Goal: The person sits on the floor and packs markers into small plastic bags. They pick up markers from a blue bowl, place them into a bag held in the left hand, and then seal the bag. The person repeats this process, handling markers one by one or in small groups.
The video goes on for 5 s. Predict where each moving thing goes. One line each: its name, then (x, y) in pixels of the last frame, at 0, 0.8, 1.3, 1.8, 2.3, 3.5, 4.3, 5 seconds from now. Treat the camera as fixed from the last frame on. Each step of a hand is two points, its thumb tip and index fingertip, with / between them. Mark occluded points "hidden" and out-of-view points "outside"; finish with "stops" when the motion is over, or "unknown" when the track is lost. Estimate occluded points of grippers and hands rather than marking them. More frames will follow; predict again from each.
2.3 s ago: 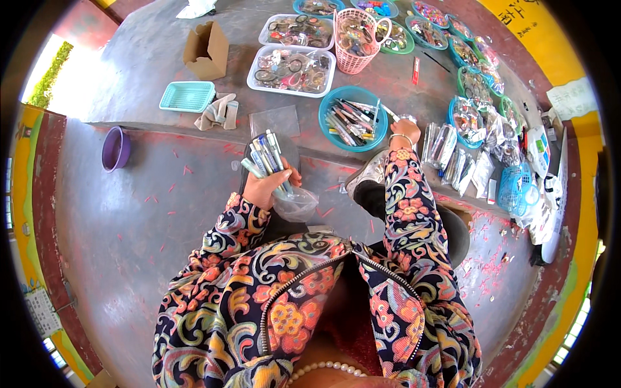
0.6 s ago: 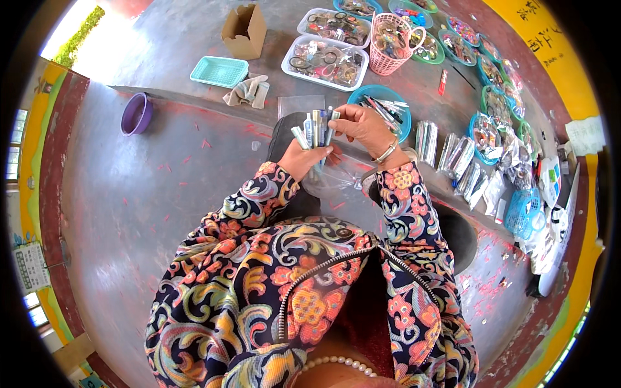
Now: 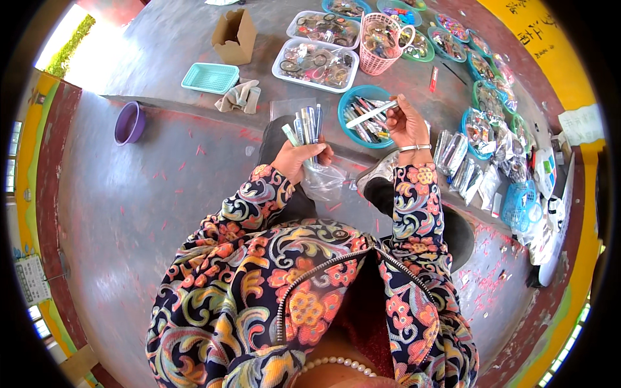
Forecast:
dark blue pen: (318, 120) (323, 124) (330, 128) (360, 107) (386, 94) hidden hidden hidden
right hand: (400, 96)/(392, 99) (405, 126)/(401, 127) (341, 116)/(336, 116) (393, 93)/(388, 94) (409, 107)/(405, 107) (374, 99)/(370, 98) (401, 120)/(397, 122) (352, 113)/(348, 113)

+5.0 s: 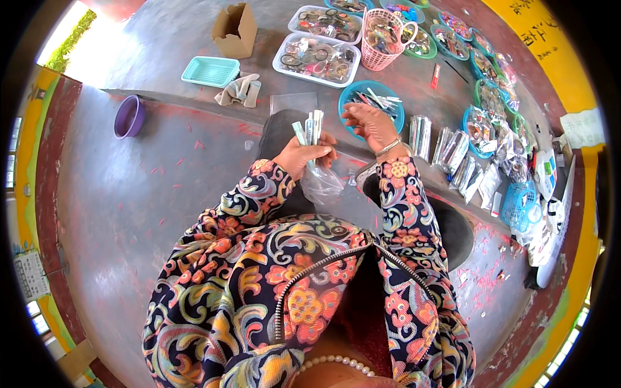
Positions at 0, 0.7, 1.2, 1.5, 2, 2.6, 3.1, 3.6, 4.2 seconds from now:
bright blue pen: hidden (343, 127) (366, 103) (366, 103) hidden hidden hidden hidden hidden
cream marker: (318, 125) (320, 122) (316, 121) (318, 124) (325, 129) (363, 108) (371, 117) hidden hidden
white and pale blue marker: hidden (311, 129) (309, 128) (310, 130) (316, 134) (314, 134) (313, 134) (318, 135) (363, 100)
right hand: (353, 109)/(348, 109) (361, 100)/(357, 101) (399, 104)/(396, 105) (390, 127)/(387, 129) (333, 116)/(327, 115) (395, 98)/(389, 96) (392, 126)/(389, 127) (326, 131)/(320, 125) (391, 95)/(386, 95)

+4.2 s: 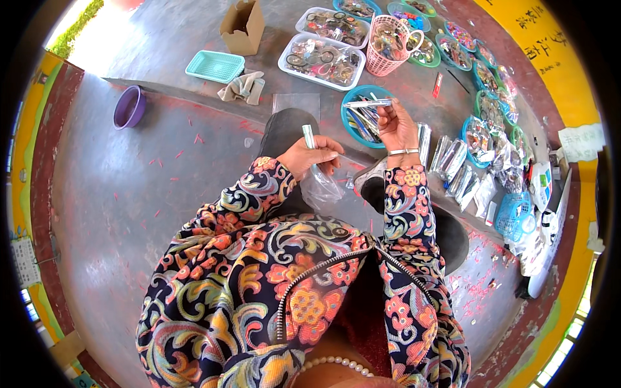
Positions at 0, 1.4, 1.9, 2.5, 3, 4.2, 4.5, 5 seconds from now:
empty clear zip bag: (322, 190) (323, 194) (320, 192) (323, 188) (327, 165) (353, 137) (355, 150) (360, 153)
mint green marker: (310, 138) (342, 128) (370, 109) (379, 109) hidden hidden hidden hidden
left hand: (335, 153)/(340, 153) (342, 167)/(345, 163) (338, 161)/(342, 161) (332, 146)/(338, 148) (307, 121)/(314, 123) (312, 133)/(316, 132) (321, 144)/(328, 141) (316, 135)/(321, 136)
right hand: (395, 101)/(391, 101) (360, 104)/(355, 106) (399, 103)/(394, 101) (400, 126)/(398, 125) (333, 161)/(332, 138) (385, 143)/(384, 135) (379, 146)/(375, 139) (399, 136)/(391, 137)

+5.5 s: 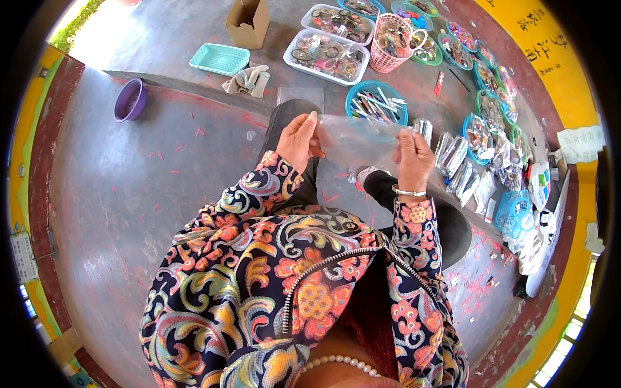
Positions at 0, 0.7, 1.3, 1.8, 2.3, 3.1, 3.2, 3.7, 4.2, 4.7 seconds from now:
empty clear zip bag: (359, 141) (374, 130) (369, 142) (364, 137) (360, 134) (387, 130) (386, 128) (378, 135) (383, 135) (383, 125)
left hand: (313, 115)/(322, 122) (333, 141)/(335, 140) (335, 120)/(347, 126) (331, 115)/(332, 126) (314, 112)/(318, 120) (332, 122)/(340, 123) (338, 130)/(346, 131) (338, 132)/(344, 132) (339, 135)/(345, 136) (344, 139)/(346, 139)
right hand: (405, 131)/(398, 136) (418, 130)/(409, 132) (418, 131)/(409, 133) (403, 131)/(404, 130) (411, 129)/(416, 125) (415, 130)/(412, 118) (413, 131)/(411, 119) (413, 128)/(406, 128) (417, 127)/(412, 132) (424, 128)/(417, 129)

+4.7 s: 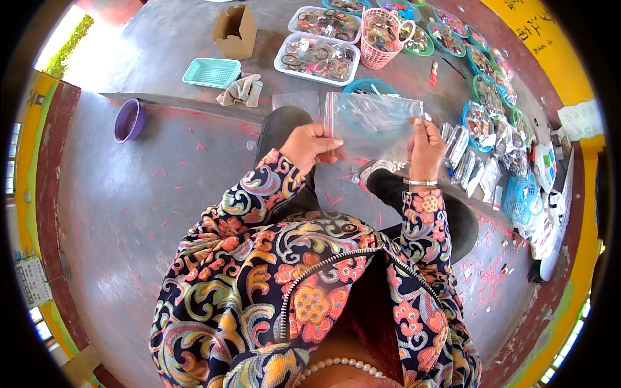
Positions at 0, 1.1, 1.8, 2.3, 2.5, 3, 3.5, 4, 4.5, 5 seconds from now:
empty clear zip bag: (373, 124) (274, 104) (282, 109) stops
clear bag full of markers: hidden (419, 137) (419, 137) (419, 137) (419, 137) (410, 131) (412, 133) (437, 97) (311, 129) (263, 181)
left hand: (338, 142)/(340, 141) (264, 123)/(265, 125) (254, 121)/(248, 123) (301, 117)/(303, 122) (321, 145)/(320, 147) (313, 147)/(305, 150) (319, 143)/(311, 146) (319, 131)/(308, 136) (310, 113)/(334, 103) (308, 150)/(326, 131)
right hand: (419, 121)/(412, 123) (384, 155)/(377, 158) (368, 164)/(364, 169) (428, 148)/(429, 149) (417, 145)/(423, 151) (400, 146)/(410, 150) (408, 145)/(413, 148) (438, 112)/(441, 110) (349, 135)/(352, 116) (319, 179)/(338, 134)

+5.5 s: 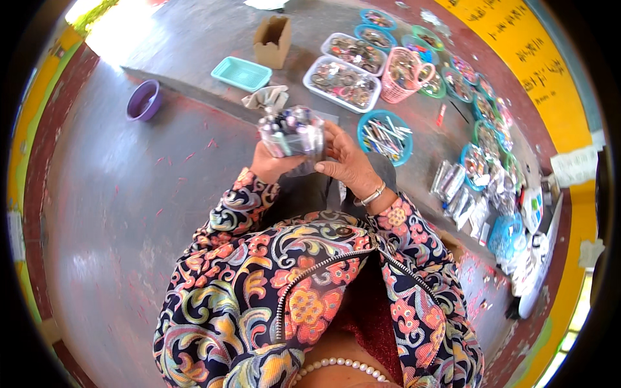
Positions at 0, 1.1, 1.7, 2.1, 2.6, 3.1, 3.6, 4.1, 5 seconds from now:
clear bag full of markers: (292, 135) (268, 151) (270, 154) (286, 148) (279, 151) (302, 143) (281, 149) (283, 145) (243, 94)
round blue bowl of markers: (384, 138) (384, 138) (384, 138) (384, 138) (384, 138) (389, 142) (423, 142) (436, 128) (399, 72)
mint rectangular plastic basket: (242, 74) (242, 74) (242, 74) (242, 74) (242, 74) (242, 74) (242, 74) (242, 74) (228, 65)
left hand: (303, 157)/(303, 129) (288, 182)/(270, 130) (291, 184)/(264, 132) (295, 175)/(290, 143) (270, 172)/(257, 139) (277, 157)/(280, 133) (264, 162)/(257, 139) (266, 163)/(262, 144) (290, 162)/(278, 143)
right hand: (315, 168)/(321, 124) (300, 157)/(291, 140) (307, 156)/(305, 151) (312, 159)/(312, 154) (385, 135)/(388, 130) (380, 166)/(375, 167) (410, 163)/(406, 163) (427, 152)/(425, 150) (259, 96)/(257, 94)

